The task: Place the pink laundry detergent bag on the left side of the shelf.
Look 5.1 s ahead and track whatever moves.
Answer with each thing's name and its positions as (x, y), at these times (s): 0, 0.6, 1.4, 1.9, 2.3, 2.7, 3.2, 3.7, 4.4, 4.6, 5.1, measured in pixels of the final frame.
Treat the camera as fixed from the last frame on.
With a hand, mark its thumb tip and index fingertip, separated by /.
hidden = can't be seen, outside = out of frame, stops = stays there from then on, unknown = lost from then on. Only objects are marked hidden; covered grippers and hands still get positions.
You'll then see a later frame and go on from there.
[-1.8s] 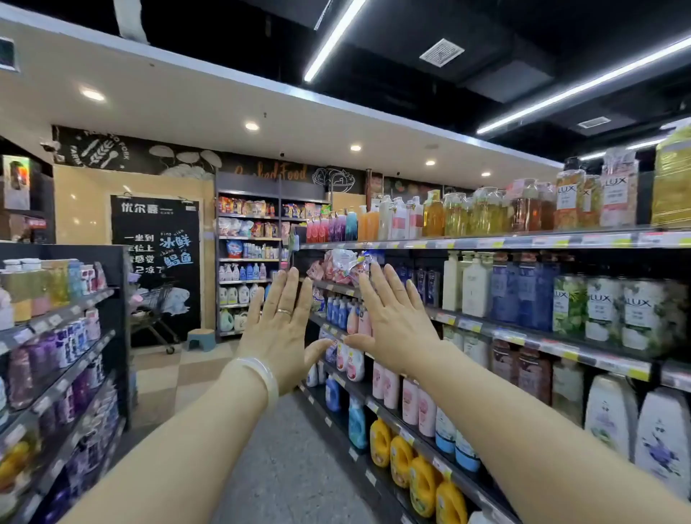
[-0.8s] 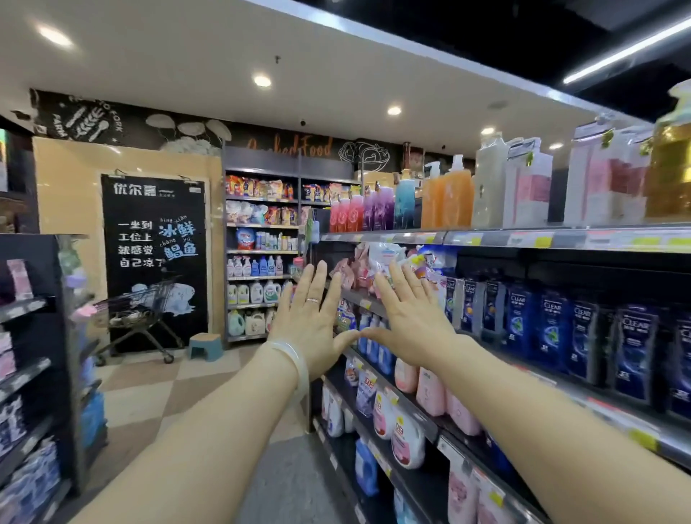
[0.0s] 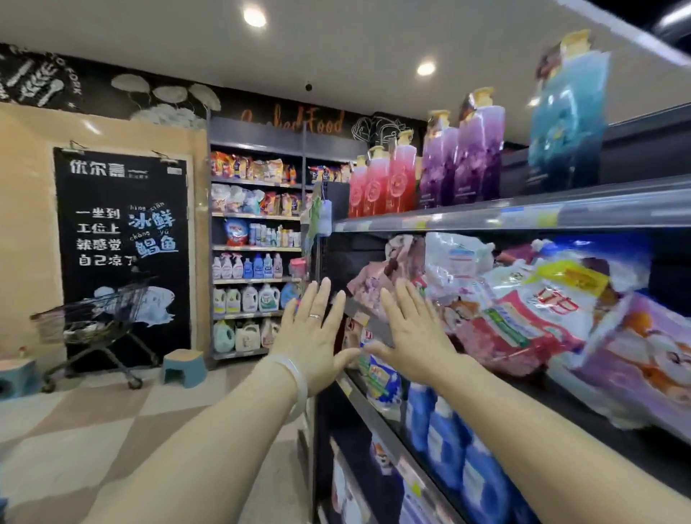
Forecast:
pink floral detergent bag: (368, 287) (368, 287) (368, 287) (377, 271) (378, 273) (368, 269) (368, 269) (379, 265) (362, 259) stops
left hand: (361, 342)/(342, 284) (338, 288)/(335, 264) (363, 272)/(370, 260) (364, 289)/(367, 272) (362, 285)/(365, 275) (366, 280)/(356, 272) (358, 294)/(362, 272) (372, 294)/(375, 268) (367, 256)/(376, 256) (362, 279)/(382, 262) (381, 274)/(392, 270)
right hand: (362, 337)/(383, 279) (336, 275)/(348, 252) (356, 264)/(370, 250) (370, 261)/(377, 264) (383, 264)/(394, 261) (363, 264)/(378, 254) (366, 274)/(369, 268) (360, 266)/(379, 257) (359, 264)/(378, 255) (366, 269)/(391, 253) (387, 296)/(395, 296)

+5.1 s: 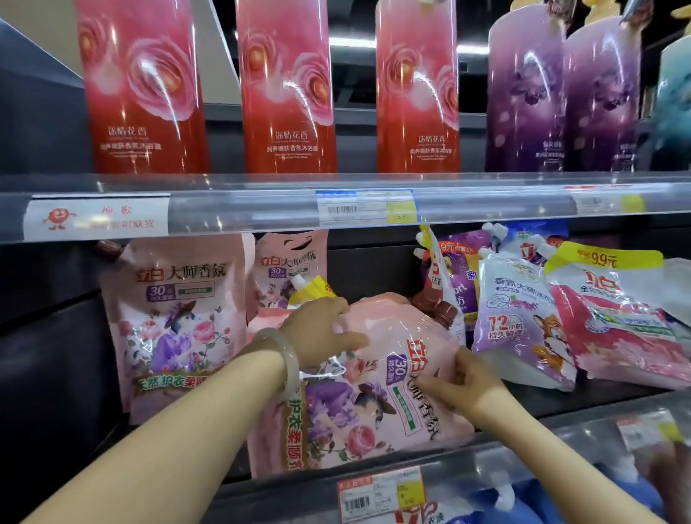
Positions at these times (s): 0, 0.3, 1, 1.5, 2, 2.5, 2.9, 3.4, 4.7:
pink floral detergent bag: (362, 389) (337, 366) (191, 359) (167, 349) (151, 346) stops
pink floral detergent bag: hidden hidden (350, 381) (350, 381) (361, 381) (361, 372) (301, 342) (196, 360) (143, 365)
red and yellow detergent bag: hidden hidden hidden (366, 317) (366, 317) (366, 317) (366, 317) (366, 317) (384, 353)
left hand: (375, 339)/(354, 317) (318, 307)/(302, 302) (146, 330)/(75, 343) (254, 412)/(179, 332) (339, 398)/(303, 292) (377, 361)/(330, 354) (251, 309)/(255, 331) (106, 340)/(120, 350) (309, 368)/(292, 320)
right hand: (412, 383)/(431, 369) (382, 327)/(408, 316) (383, 324)/(405, 302) unknown

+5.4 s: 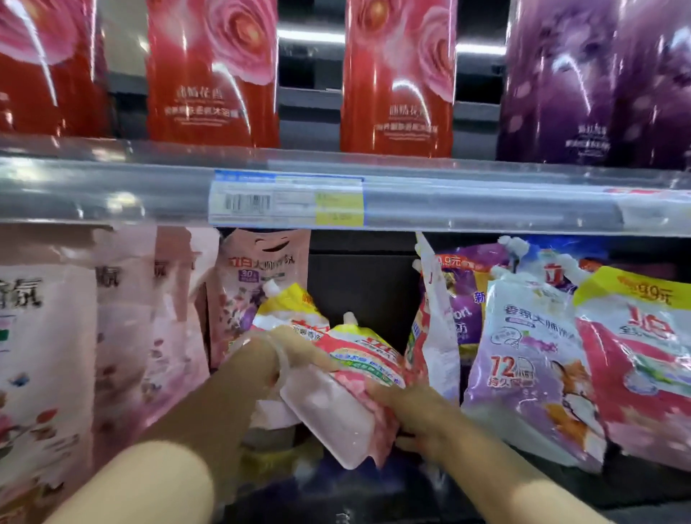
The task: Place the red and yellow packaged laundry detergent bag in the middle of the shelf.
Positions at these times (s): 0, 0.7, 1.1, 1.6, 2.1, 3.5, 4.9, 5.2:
red and yellow detergent bag: (351, 389) (311, 325) (305, 353) (358, 347) (414, 347) (431, 351) stops
red and yellow detergent bag: (287, 330) (287, 330) (287, 330) (287, 330) (287, 330) (290, 355) (254, 346) (254, 354)
left hand: (337, 355)/(323, 355) (289, 384)/(263, 350) (277, 396)/(270, 366) (327, 383)/(316, 354) (405, 406)/(361, 351) (310, 388)/(257, 348) (255, 418)/(205, 348) (240, 458)/(155, 339)
right hand: (362, 380)/(370, 376) (327, 389)/(355, 342) (328, 396)/(332, 352) (379, 373)/(396, 348) (441, 357)/(459, 343) (323, 345)/(304, 343) (266, 370)/(309, 321) (280, 430)/(304, 362)

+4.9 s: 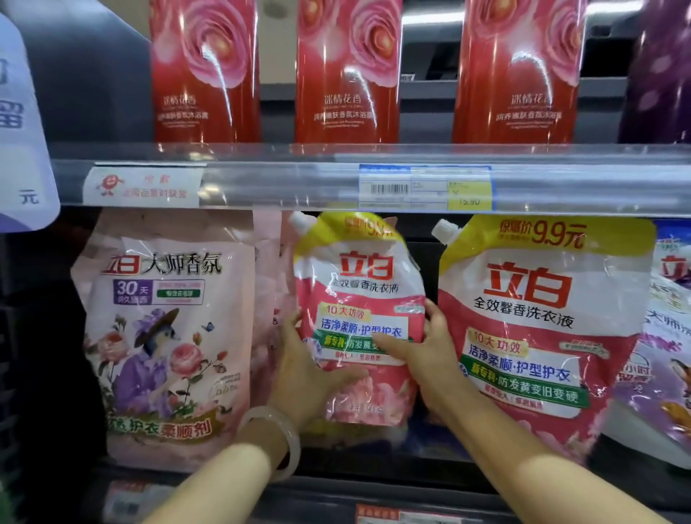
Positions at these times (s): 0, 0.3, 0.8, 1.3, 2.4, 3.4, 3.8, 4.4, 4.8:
red and yellow detergent bag: (540, 337) (540, 337) (540, 337) (540, 337) (540, 337) (511, 332) (371, 311) (364, 304) (363, 304)
red and yellow detergent bag: (360, 319) (361, 327) (358, 317) (356, 312) (358, 297) (361, 295) hidden hidden hidden
left hand: (361, 380)/(318, 318) (351, 411)/(281, 307) (336, 394)/(295, 304) (325, 384)/(331, 310) (354, 373)/(334, 299) (518, 428)/(420, 302) (371, 401)/(329, 304) (371, 377)/(331, 298) (473, 400)/(462, 328)
right hand: (370, 341)/(404, 302) (384, 393)/(400, 338) (380, 373)/(400, 338) (393, 413)/(368, 344) (351, 402)/(366, 329) (504, 477)/(549, 360) (377, 395)/(411, 316) (387, 394)/(403, 322) (497, 365)/(545, 327)

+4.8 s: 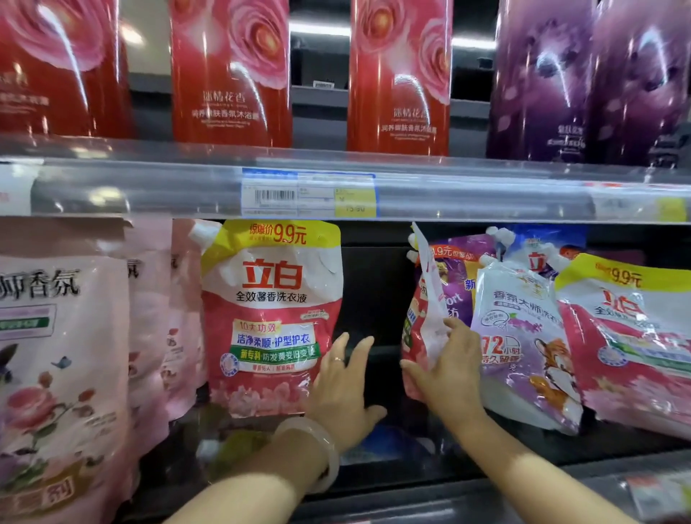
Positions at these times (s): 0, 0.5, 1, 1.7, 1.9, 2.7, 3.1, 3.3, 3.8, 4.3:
red and yellow detergent bag: (425, 313) (419, 321) (431, 332) (303, 335) (269, 336) (246, 336) (277, 339) stops
red and yellow detergent bag: (628, 340) (628, 340) (628, 340) (628, 340) (628, 340) (628, 340) (628, 340) outside outside outside
left hand: (384, 399)/(371, 330) (369, 416)/(351, 356) (419, 422)/(354, 330) (312, 426)/(226, 326) (285, 424)/(220, 325) (314, 421)/(306, 327) (523, 409)/(494, 318) outside/(673, 347) outside/(618, 356) outside/(591, 301)
right hand: (404, 362)/(442, 322) (426, 355)/(426, 359) (479, 379)/(477, 367) (322, 430)/(351, 366) (284, 424)/(322, 365) (300, 420)/(334, 334) (509, 392)/(518, 342) (661, 382)/(670, 346) (673, 392)/(681, 366) outside

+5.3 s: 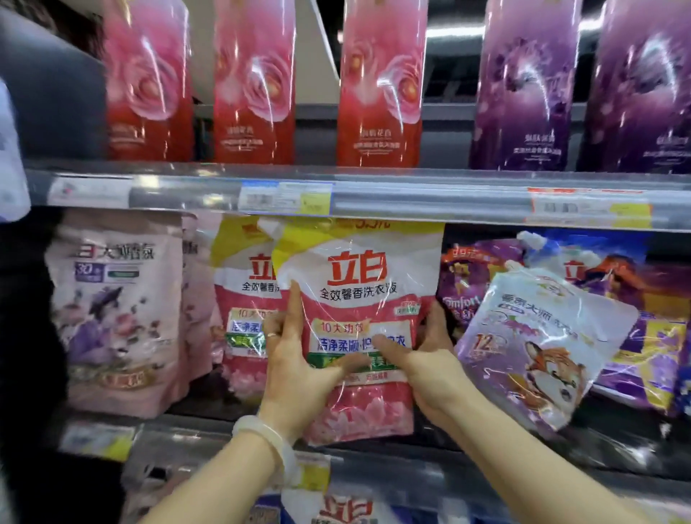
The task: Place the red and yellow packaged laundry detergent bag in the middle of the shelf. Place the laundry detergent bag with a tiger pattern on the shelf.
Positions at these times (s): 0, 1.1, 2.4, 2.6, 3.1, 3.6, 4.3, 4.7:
red and yellow detergent bag: (360, 330) (275, 311) (290, 323) stops
white and purple tiger detergent bag: (540, 346) (540, 346) (530, 345) (540, 350) (532, 344) (495, 331) (431, 316) (414, 306)
left hand: (376, 358)/(297, 274) (270, 411)/(233, 311) (503, 380)/(456, 323) (552, 355)/(477, 308) (550, 380)/(468, 298) (509, 408)/(458, 302) (431, 402)/(389, 301) (408, 379)/(374, 295)
right hand: (372, 340)/(400, 297) (276, 413)/(308, 327) (541, 381)/(571, 362) (571, 365)/(561, 375) (549, 366)/(547, 347) (520, 409)/(514, 351) (458, 400)/(457, 350) (435, 380)/(445, 333)

